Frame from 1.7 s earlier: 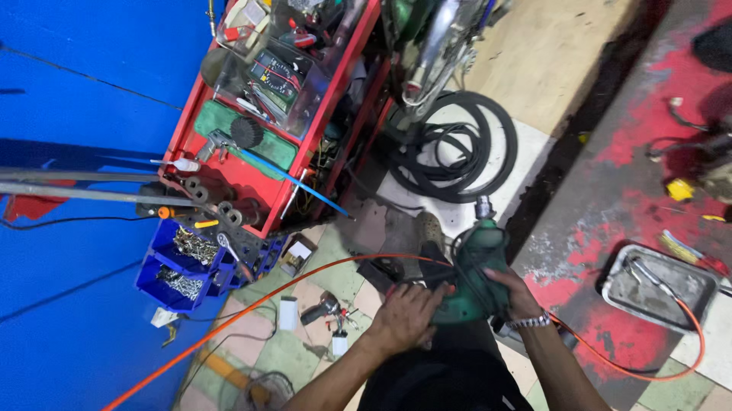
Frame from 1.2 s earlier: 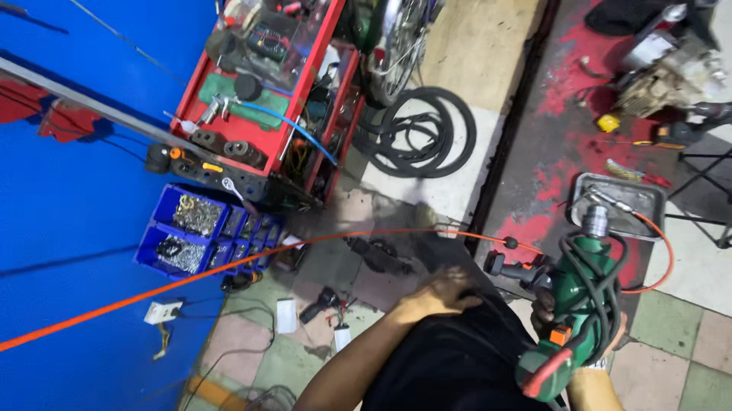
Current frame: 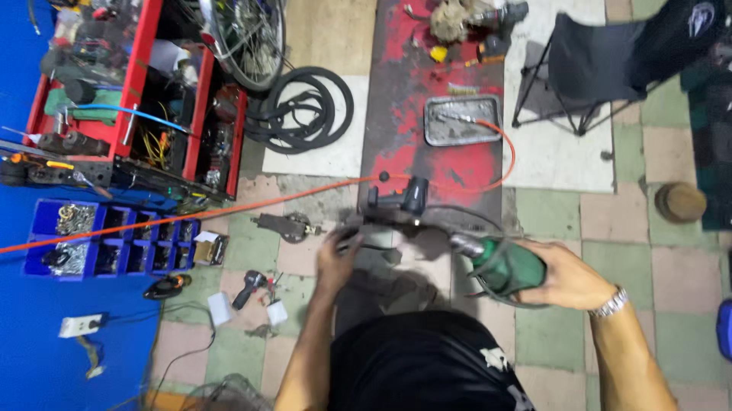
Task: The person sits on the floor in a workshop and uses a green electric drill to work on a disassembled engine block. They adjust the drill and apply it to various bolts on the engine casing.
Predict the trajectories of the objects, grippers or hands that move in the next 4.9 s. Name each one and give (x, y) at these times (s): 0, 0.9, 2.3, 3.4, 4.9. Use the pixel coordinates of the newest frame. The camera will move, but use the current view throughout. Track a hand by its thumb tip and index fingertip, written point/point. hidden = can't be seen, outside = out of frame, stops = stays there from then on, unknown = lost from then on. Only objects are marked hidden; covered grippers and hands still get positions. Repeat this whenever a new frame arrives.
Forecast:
green corded electric drill: (506, 265) (587, 295) (579, 251) (561, 181) hidden
left hand: (362, 235)/(354, 224) (468, 359)/(486, 316) (589, 301)/(558, 281) (515, 287)/(511, 290) (187, 178)/(188, 171)
right hand: (516, 300)/(501, 247) (581, 320)/(596, 280) (573, 270)/(562, 274) (522, 244)/(517, 245) (259, 164)/(260, 168)

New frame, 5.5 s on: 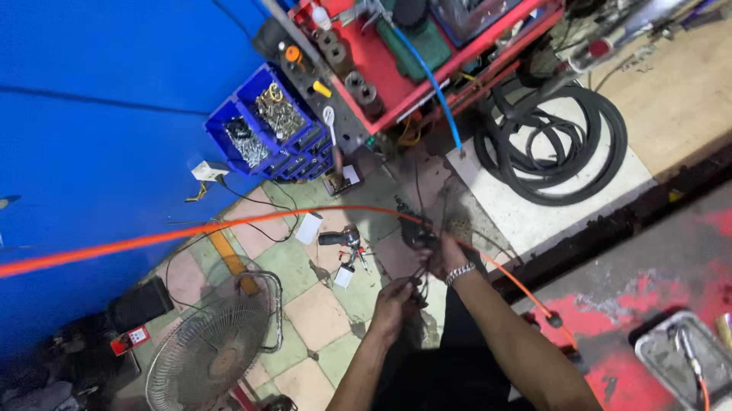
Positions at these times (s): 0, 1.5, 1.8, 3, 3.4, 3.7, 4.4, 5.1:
white power strip with black cord: (421, 236) (407, 339) (357, 299) (290, 263) (316, 262) hidden hidden outside
left hand: (410, 283)/(418, 279) (247, 308)/(249, 308) (217, 255)/(215, 253) (215, 193)/(220, 191) (330, 336)/(341, 333) (365, 392)/(374, 381) outside outside
right hand: (435, 222)/(421, 232) (408, 357)/(417, 366) (362, 300)/(362, 310) (307, 279)/(305, 280) (362, 357)/(359, 352) outside/(407, 410) outside outside

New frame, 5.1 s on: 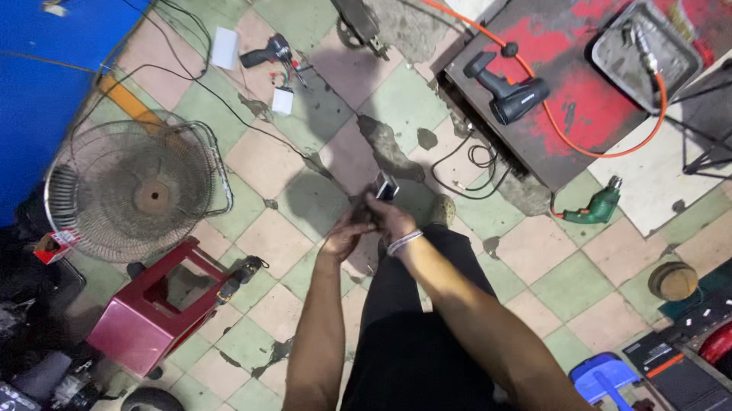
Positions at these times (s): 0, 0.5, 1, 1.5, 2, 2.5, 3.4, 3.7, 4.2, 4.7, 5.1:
white power strip with black cord: (385, 187) (404, 164) (420, 145) (419, 153) (417, 165) (425, 165) (421, 158) (419, 171) (411, 167) stops
left hand: (371, 228)/(365, 190) (398, 188)/(397, 173) (406, 154)/(398, 155) (418, 152)/(408, 158) (403, 160)/(415, 161) (413, 157)/(422, 167) (411, 154)/(417, 161) (411, 160)/(412, 168) (418, 201)/(414, 203) (572, 237)/(565, 225) (576, 225)/(569, 213)
right hand: (371, 198)/(370, 210) (391, 172)/(389, 170) (456, 192)/(459, 191) (463, 191)/(466, 186) (448, 179)/(451, 183) (429, 165)/(428, 172) (423, 166)/(421, 171) (419, 174)/(416, 184) (477, 215)/(475, 220) (578, 246)/(571, 247) (631, 247)/(621, 247)

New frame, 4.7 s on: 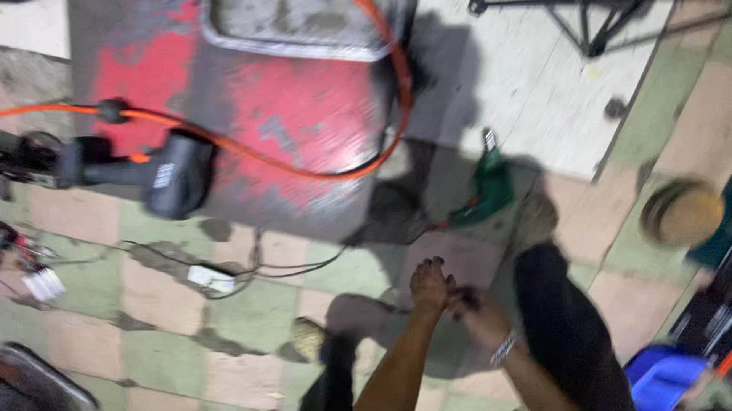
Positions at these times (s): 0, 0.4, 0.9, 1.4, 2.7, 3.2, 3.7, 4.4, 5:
green corded electric drill: (492, 188) (480, 194) (481, 196) (600, 146) outside stops
left hand: (452, 276)/(439, 257) (479, 226)/(462, 212) (499, 224)/(467, 203) (681, 222)/(555, 159) outside outside outside outside (334, 33)/(320, 55)
right hand: (454, 301)/(451, 301) (539, 263)/(529, 262) (541, 245)/(533, 245) (589, 249)/(581, 253) outside outside outside outside outside

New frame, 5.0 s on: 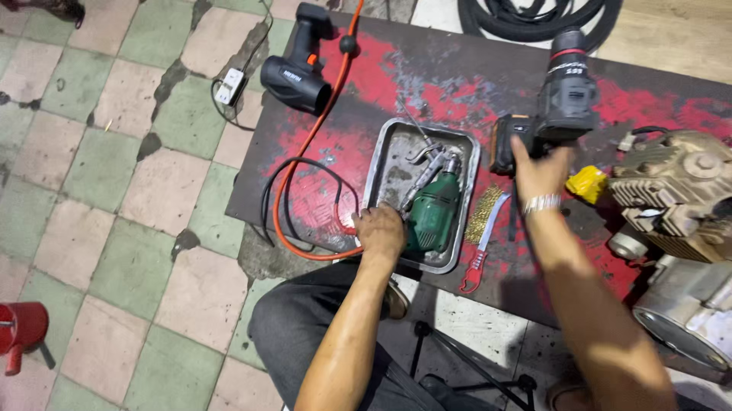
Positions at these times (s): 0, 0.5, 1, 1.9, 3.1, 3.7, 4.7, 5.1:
green corded electric drill: (432, 212) (435, 220) (505, 303) outside outside outside outside outside
small wire brush drill bit: hidden hidden hidden hidden (621, 378) (587, 355) (589, 357) (611, 367)
left hand: (392, 214)/(379, 202) (399, 212)/(386, 209) (446, 317)/(427, 311) outside outside outside outside/(594, 399) outside/(600, 379)
right hand: (517, 140)/(555, 133) (445, 228)/(463, 224) (506, 309)/(501, 275) outside outside/(565, 402) outside/(561, 394) outside/(562, 397) outside/(563, 399)

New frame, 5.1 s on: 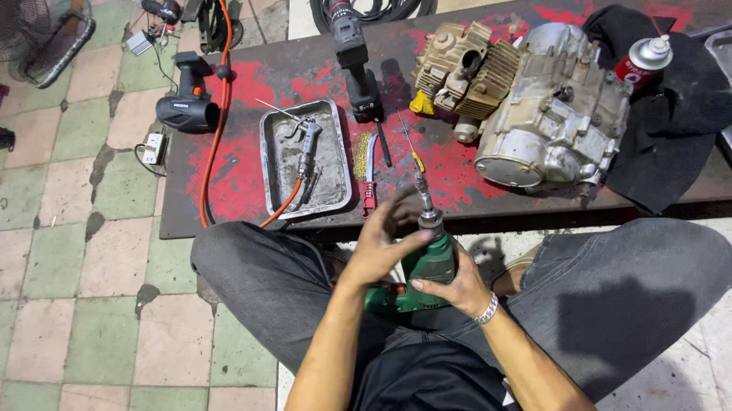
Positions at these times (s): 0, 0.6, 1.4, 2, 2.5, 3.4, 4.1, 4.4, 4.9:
green corded electric drill: (430, 265) (428, 265) (432, 278) (443, 296) (463, 305) (478, 299) (471, 310) (462, 284) (424, 194)
small wire brush drill bit: (422, 186) (423, 193) (432, 195) (470, 239) (516, 256) (528, 283) (525, 292) (486, 212) (356, 125)
left hand: (429, 241)/(412, 193) (430, 211)/(426, 194) (433, 238)/(438, 209) (474, 266)/(471, 240) (489, 305)/(494, 261) (509, 317)/(494, 281) (498, 320)/(505, 294) (496, 252)/(489, 234) (407, 129)/(399, 131)
right hand: (417, 286)/(427, 241) (415, 285)/(423, 240) (449, 246)/(439, 219) (455, 276)/(455, 258) (471, 284)/(491, 268) (505, 297)/(516, 286) (503, 300)/(516, 288) (493, 290)/(514, 247) (440, 237)/(414, 214)

